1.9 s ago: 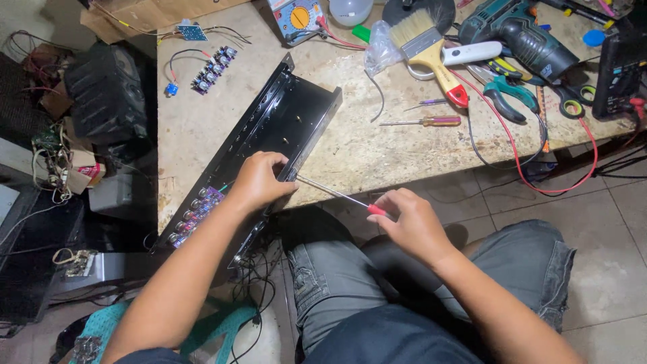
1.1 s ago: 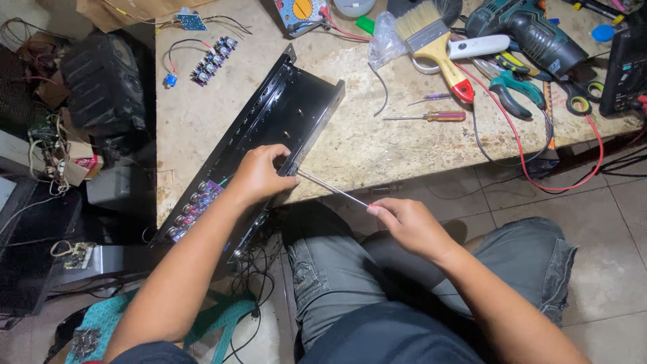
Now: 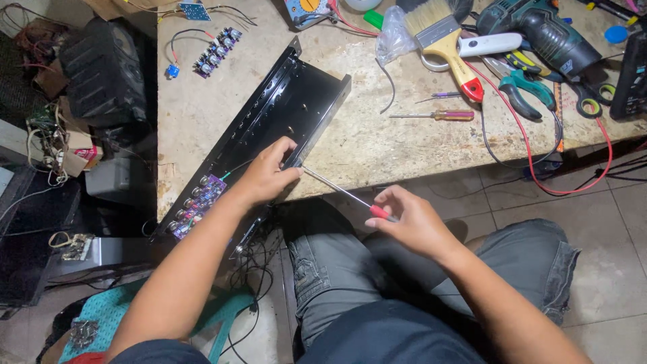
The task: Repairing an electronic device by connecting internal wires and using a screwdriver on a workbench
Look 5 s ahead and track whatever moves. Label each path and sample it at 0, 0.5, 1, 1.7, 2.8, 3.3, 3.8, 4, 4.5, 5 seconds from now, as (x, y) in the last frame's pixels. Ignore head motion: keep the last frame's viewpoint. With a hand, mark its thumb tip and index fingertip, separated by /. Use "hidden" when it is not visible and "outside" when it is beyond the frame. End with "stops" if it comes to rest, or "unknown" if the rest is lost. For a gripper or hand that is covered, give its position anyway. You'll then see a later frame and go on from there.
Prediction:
black metal chassis with purple circuit board: (258, 149) (258, 149) (257, 149) (258, 149) (257, 149) (250, 148) (245, 155) stops
left hand: (300, 173)/(295, 151) (299, 176)/(295, 157) (300, 175)/(293, 158) (295, 178)/(293, 157) (296, 179)/(294, 158) (293, 175)/(290, 156) (293, 165)/(288, 140) (299, 159)/(298, 145) (298, 162)/(294, 149) (301, 159)/(293, 148)
right hand: (371, 225)/(376, 202) (377, 209)/(375, 207) (376, 215)/(378, 205) (376, 207)/(375, 210) (370, 228)/(378, 208) (373, 202)/(374, 201) (369, 219)/(378, 195) (371, 207)/(372, 202) (367, 206)/(372, 206) (365, 222)/(371, 201)

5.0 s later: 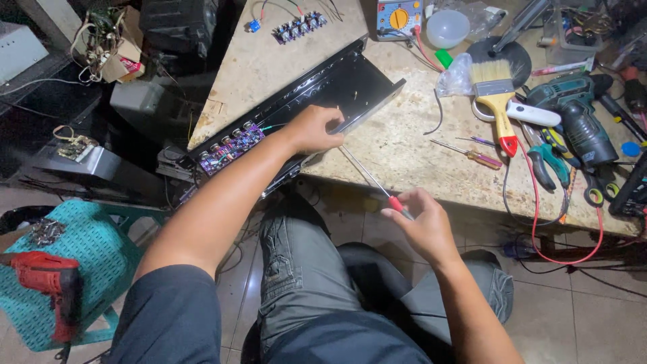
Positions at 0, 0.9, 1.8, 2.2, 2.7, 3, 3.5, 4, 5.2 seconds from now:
long screwdriver with red and grey handle: (387, 195) (445, 171) (424, 192) (424, 194) (428, 195) (429, 188) (430, 182) (423, 183) (410, 181)
left hand: (345, 138)/(340, 128) (389, 143)/(385, 142) (381, 124)/(382, 128) (382, 125)/(381, 129) (384, 126)/(384, 128) (391, 131)/(391, 133) (391, 130)/(391, 132) (389, 128)/(388, 130) (383, 123)/(381, 125)
right hand: (386, 212)/(396, 197) (448, 182)/(456, 177) (430, 201)/(425, 194) (430, 203)/(425, 195) (433, 204)/(428, 197) (429, 194)/(431, 191) (430, 187)/(433, 185) (420, 188)/(425, 184) (404, 181)/(408, 181)

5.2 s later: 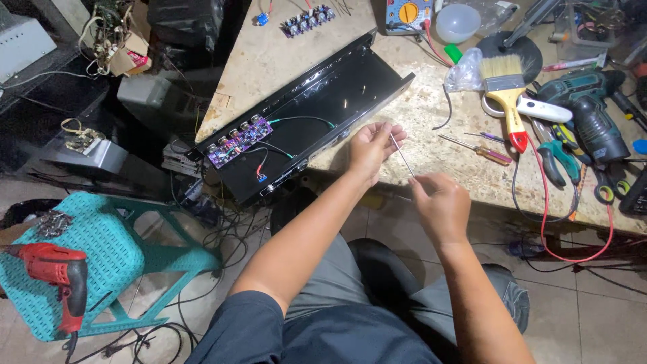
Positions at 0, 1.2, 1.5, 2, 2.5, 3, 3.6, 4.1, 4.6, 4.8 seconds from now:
long screwdriver with red and grey handle: (416, 180) (436, 161) (422, 174) (402, 182) (436, 164) (444, 166) (377, 160) (373, 156) (370, 155) (366, 154)
left hand: (388, 122)/(387, 124) (400, 137)/(397, 140) (385, 156)/(378, 167) (371, 156)/(363, 180) (411, 133)/(401, 148) (402, 141)/(396, 150) (340, 125)/(334, 128) (339, 119)/(334, 125) stops
right hand: (410, 180)/(413, 180) (410, 149)/(408, 152) (389, 169)/(392, 158) (369, 179)/(371, 173) (402, 157)/(405, 153) (406, 158)/(412, 152) (347, 148)/(351, 144) (342, 145)/(346, 141) stops

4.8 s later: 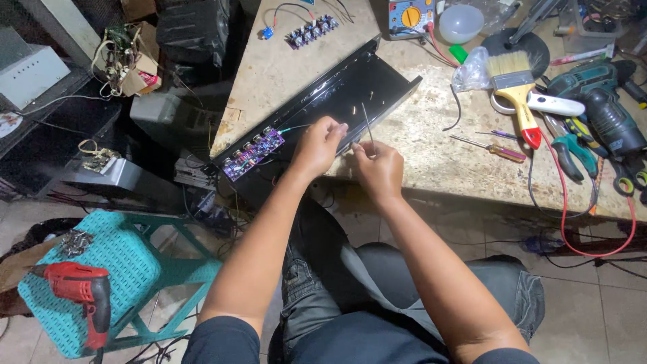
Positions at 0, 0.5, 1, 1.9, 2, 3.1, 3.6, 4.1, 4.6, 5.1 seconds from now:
long screwdriver with red and grey handle: (376, 159) (378, 156) (381, 157) (399, 189) (399, 189) (399, 190) (399, 188) (400, 189) (403, 189) (398, 188)
right hand: (354, 147)/(357, 148) (352, 149)/(351, 152) (344, 138)/(351, 152) (381, 177)/(375, 166) (380, 176)/(374, 166) (379, 175)/(377, 173) (377, 171)/(377, 172) (380, 173)/(377, 172) (381, 173)/(377, 172) (375, 175)/(377, 163)

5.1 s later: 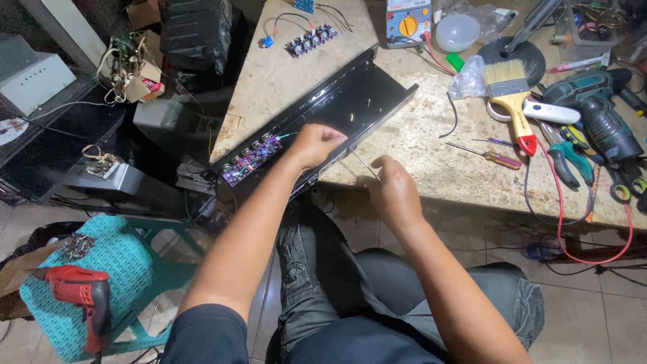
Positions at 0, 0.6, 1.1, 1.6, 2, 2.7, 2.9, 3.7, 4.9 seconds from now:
long screwdriver with red and grey handle: (394, 194) (403, 194) stops
right hand: (372, 181)/(374, 169) (372, 172)/(375, 176) (372, 172)/(372, 177) (376, 175)/(372, 175) (373, 175)/(371, 175) (369, 167)/(373, 171) stops

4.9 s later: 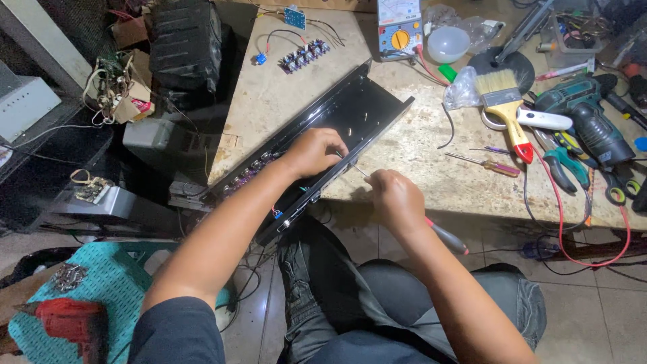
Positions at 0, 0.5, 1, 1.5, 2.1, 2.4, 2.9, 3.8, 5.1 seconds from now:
left hand: (339, 159)/(344, 156) (351, 170)/(348, 158) (347, 173)/(350, 164) (349, 172)/(350, 162) (350, 171)/(350, 162) (349, 172)/(349, 162) (350, 173)/(348, 162) (349, 172)/(348, 162) (343, 157)/(342, 160)

